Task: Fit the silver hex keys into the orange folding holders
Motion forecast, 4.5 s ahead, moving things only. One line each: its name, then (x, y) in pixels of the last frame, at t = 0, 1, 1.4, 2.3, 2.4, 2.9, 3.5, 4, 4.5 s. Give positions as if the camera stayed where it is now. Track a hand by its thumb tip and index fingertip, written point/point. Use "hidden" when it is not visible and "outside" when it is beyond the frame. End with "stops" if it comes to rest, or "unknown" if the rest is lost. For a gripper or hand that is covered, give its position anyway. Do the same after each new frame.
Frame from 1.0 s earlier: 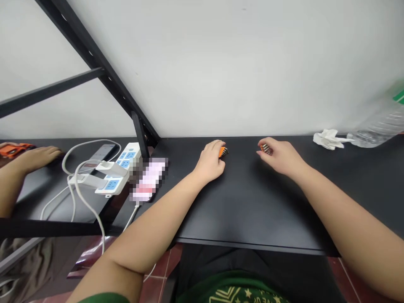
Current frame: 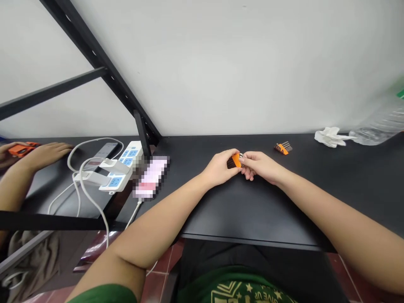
orange hex key holder: (236, 160) (234, 161) (235, 161) (230, 159) (230, 159) (235, 160) (228, 158) stops
bunch of silver hex keys: (241, 158) (242, 159) (244, 158) (251, 162) (251, 161) (250, 161) (249, 160) (253, 159) (252, 158)
left hand: (240, 168)/(241, 158) (240, 170)/(240, 156) (240, 171)/(241, 157) (235, 166)/(234, 156) (235, 166)/(234, 156) (239, 169)/(240, 155) (232, 166)/(232, 157) stops
right hand: (236, 158)/(243, 167) (242, 157)/(246, 165) (241, 159)/(247, 166) (256, 157)/(262, 156) (253, 164)/(254, 158) (244, 164)/(242, 164) (248, 164)/(255, 167) (253, 165)/(252, 154) (257, 162)/(251, 158)

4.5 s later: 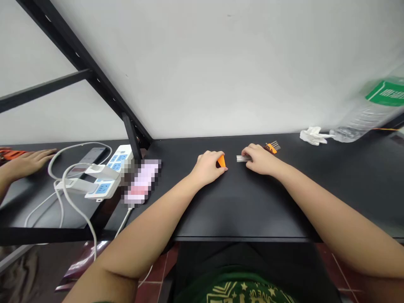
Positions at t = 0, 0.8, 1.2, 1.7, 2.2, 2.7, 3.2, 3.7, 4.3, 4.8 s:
orange hex key holder: (222, 161) (222, 162) (221, 162) (222, 159) (223, 160) (229, 165) (223, 157) (220, 156) (221, 161) (230, 165)
silver hex key: hidden hidden (249, 155) (235, 149) (234, 153) (236, 158) (225, 148) hidden hidden hidden
silver hex key: hidden hidden hidden hidden hidden hidden hidden (243, 152) (231, 154) (240, 163)
left hand: (226, 168)/(226, 158) (227, 169)/(227, 159) (227, 169)/(227, 159) (227, 166)/(226, 153) (230, 168)/(230, 153) (233, 176)/(236, 158) (229, 166)/(225, 143) (225, 163)/(226, 146) (226, 167)/(228, 151) (230, 173)/(234, 154)
right hand: (249, 163)/(242, 159) (250, 161)/(248, 157) (257, 159)/(256, 158) (247, 149)/(243, 150) (250, 151)/(239, 154) (251, 156)/(238, 159) (254, 155)/(251, 156) (252, 154)/(248, 154) (242, 155)/(233, 157) (249, 168)/(238, 168)

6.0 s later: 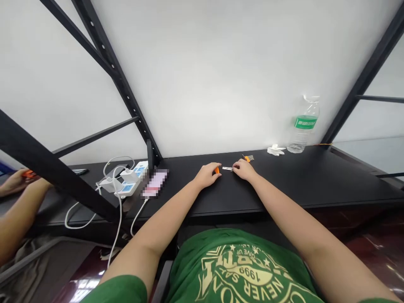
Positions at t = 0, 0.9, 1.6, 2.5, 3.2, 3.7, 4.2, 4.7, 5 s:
left hand: (219, 173)/(221, 165) (219, 176)/(217, 163) (216, 172)/(214, 159) (218, 176)/(216, 162) (220, 177)/(220, 166) (219, 174)/(220, 163) (218, 175)/(217, 159) (220, 175)/(218, 162) (220, 175)/(218, 162)
right hand: (233, 167)/(232, 168) (236, 165)/(236, 164) (232, 163)/(231, 161) (228, 162)/(228, 162) (223, 169)/(218, 172) (232, 166)/(232, 168) (235, 171)/(234, 171) (226, 166)/(225, 168) (226, 165)/(224, 169)

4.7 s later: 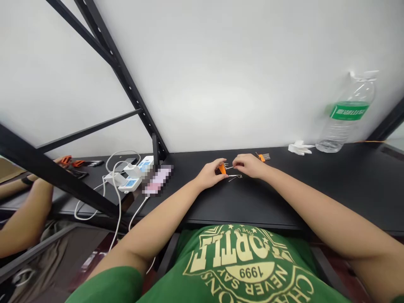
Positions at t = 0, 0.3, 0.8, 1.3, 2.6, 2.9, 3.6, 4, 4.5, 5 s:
left hand: (228, 177)/(227, 161) (229, 177)/(227, 161) (229, 178)/(228, 161) (229, 179)/(228, 162) (230, 178)/(232, 171) (227, 177)/(231, 172) (227, 175)/(225, 173) (228, 177)/(229, 172) (229, 178)/(230, 166) (228, 177)/(229, 165)
right hand: (236, 166)/(235, 169) (236, 165)/(234, 169) (234, 166)/(232, 170) (235, 166)/(233, 171) (244, 175)/(243, 176) (245, 175)/(244, 176) (243, 175)/(241, 174) (241, 172)/(240, 172) (238, 171)/(238, 173) (237, 171)/(237, 173)

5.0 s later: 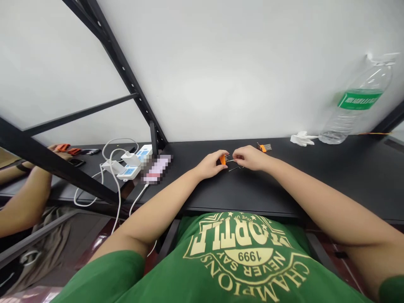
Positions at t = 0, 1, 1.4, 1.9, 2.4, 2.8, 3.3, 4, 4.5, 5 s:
small silver hex key: hidden hidden hidden (239, 163) (235, 158) (230, 162) (230, 161) hidden hidden hidden

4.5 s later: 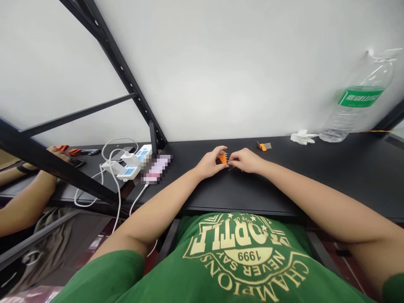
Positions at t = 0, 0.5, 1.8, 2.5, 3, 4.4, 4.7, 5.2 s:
orange hex key holder with keys: (264, 146) (264, 146) (264, 146) (264, 146) (264, 146) (264, 146) (256, 150) (243, 155)
left hand: (228, 166)/(227, 149) (229, 167)/(231, 161) (227, 168)/(230, 156) (228, 168)/(230, 155) (228, 168)/(230, 156) (227, 164)/(229, 160) (225, 164)/(229, 163) (220, 160)/(223, 150)
right hand: (232, 162)/(232, 166) (233, 165)/(237, 166) (237, 169)/(238, 169) (238, 168)/(239, 169) (237, 167)/(239, 168) (238, 156)/(234, 158) (254, 144)/(259, 141) (246, 161)/(242, 163)

